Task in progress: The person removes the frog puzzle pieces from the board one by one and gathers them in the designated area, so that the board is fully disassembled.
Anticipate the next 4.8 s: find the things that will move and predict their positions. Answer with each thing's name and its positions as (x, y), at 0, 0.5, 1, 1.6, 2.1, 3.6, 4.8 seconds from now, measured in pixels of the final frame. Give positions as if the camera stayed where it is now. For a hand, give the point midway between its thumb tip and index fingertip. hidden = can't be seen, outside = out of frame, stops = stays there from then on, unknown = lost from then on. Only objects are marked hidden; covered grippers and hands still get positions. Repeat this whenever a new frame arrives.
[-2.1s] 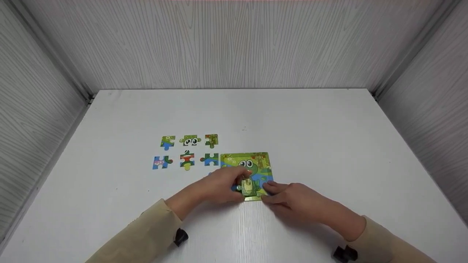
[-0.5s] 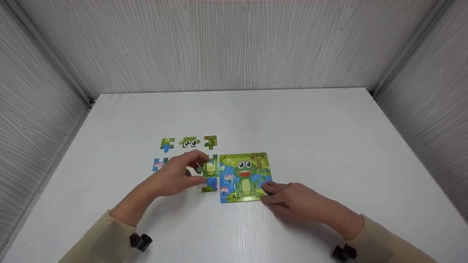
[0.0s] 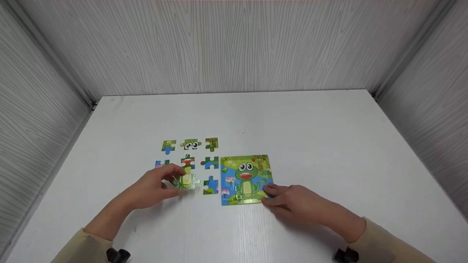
left hand: (182, 181) (180, 186) (182, 185) (180, 185) (180, 185) (233, 187) (233, 188)

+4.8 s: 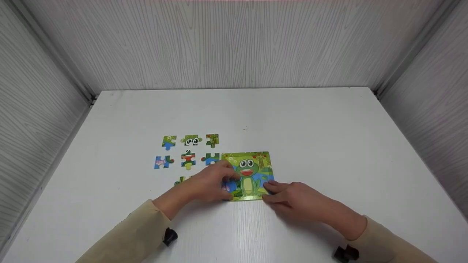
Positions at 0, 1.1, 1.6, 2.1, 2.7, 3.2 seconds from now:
blue corner puzzle piece with green lily pad: (232, 187) (231, 190) (214, 185) (185, 178) (160, 182) (158, 185)
left hand: (234, 185) (233, 191) (216, 183) (186, 176) (160, 179) (158, 180)

